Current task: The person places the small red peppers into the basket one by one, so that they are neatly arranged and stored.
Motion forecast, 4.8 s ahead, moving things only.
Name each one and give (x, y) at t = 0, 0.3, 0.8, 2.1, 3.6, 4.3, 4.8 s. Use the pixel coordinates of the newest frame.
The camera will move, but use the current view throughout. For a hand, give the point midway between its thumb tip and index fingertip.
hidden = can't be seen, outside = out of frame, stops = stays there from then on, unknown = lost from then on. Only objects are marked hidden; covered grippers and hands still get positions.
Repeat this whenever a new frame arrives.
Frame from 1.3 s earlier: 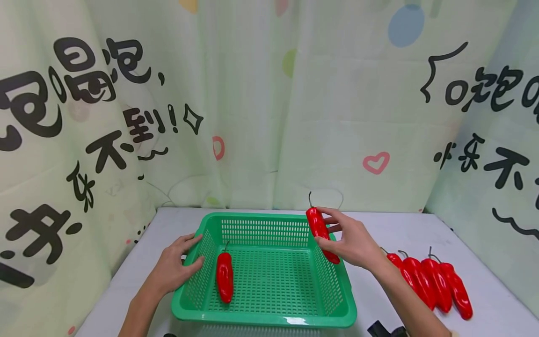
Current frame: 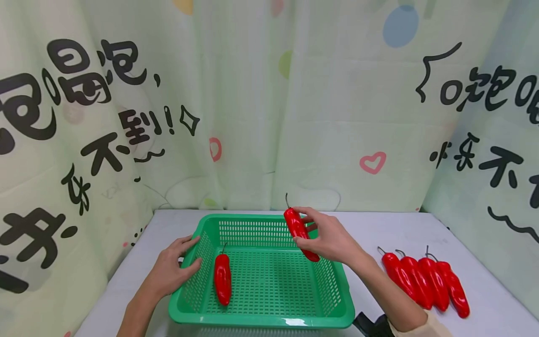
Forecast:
small red pepper: (300, 233) (297, 233) (286, 235) (265, 243) (251, 266) (245, 269) (242, 277)
right hand: (301, 226) (299, 226) (287, 227) (265, 238) (252, 262) (245, 263) (245, 263)

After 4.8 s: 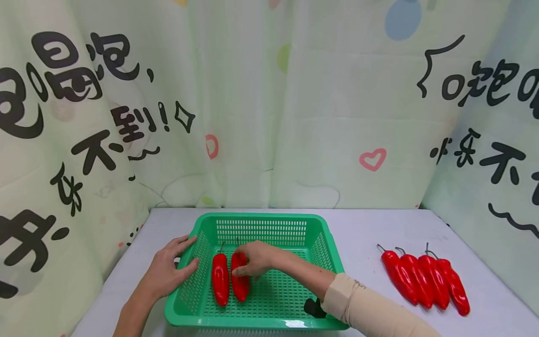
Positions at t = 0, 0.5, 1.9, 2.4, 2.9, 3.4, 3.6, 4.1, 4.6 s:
right hand: (243, 263) (245, 255) (267, 225) (279, 225) (291, 224) (302, 226) (307, 227) (314, 230) (324, 234)

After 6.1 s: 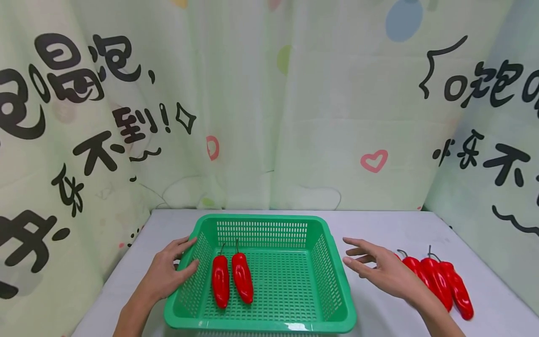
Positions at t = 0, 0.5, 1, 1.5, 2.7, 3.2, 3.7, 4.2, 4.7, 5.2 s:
small red pepper: (401, 274) (401, 274) (401, 274) (401, 274) (401, 274) (398, 276) (395, 276) stops
right hand: (348, 250) (355, 251) (361, 253) (371, 252) (393, 264) (396, 267) stops

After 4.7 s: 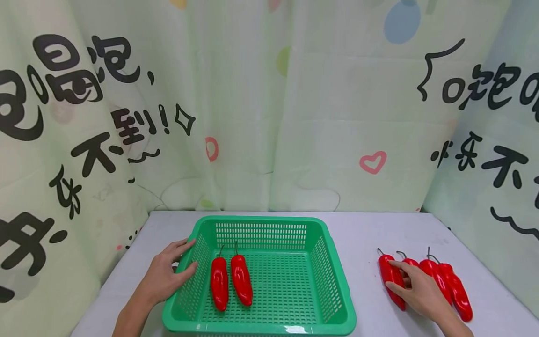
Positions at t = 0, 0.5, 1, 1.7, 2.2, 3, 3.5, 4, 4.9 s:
small red pepper: (392, 280) (393, 279) (392, 274) (390, 266) (382, 260) (364, 247) (352, 242) (344, 236) (326, 230)
right hand: (393, 273) (395, 272) (394, 266) (392, 256) (386, 252) (366, 241) (355, 236) (347, 230) (330, 223)

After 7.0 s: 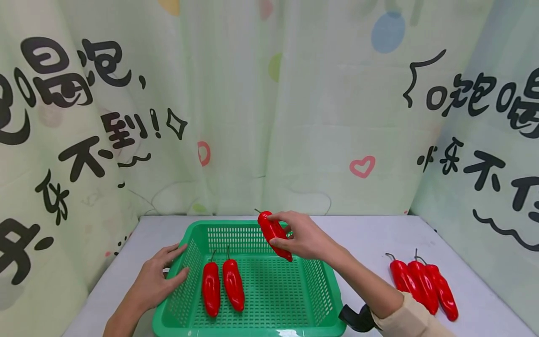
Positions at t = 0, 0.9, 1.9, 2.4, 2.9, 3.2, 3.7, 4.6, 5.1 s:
small red pepper: (275, 235) (261, 251) (254, 269) (251, 276) (246, 289) stops
right hand: (278, 231) (264, 246) (256, 265) (251, 270) (249, 275) (250, 270) (251, 261) (259, 250) (266, 246)

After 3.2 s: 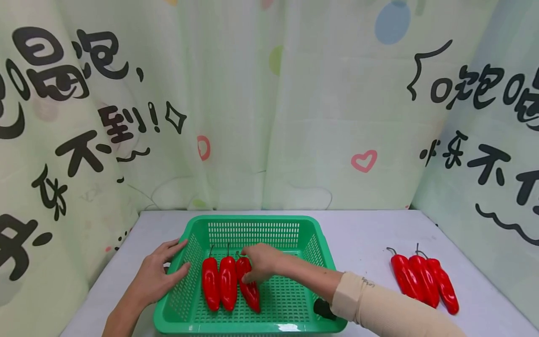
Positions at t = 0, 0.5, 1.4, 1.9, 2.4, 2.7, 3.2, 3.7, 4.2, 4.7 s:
right hand: (251, 266) (252, 256) (260, 245) (267, 241) (278, 235) (288, 234) (298, 235) (311, 235) (322, 235) (330, 237)

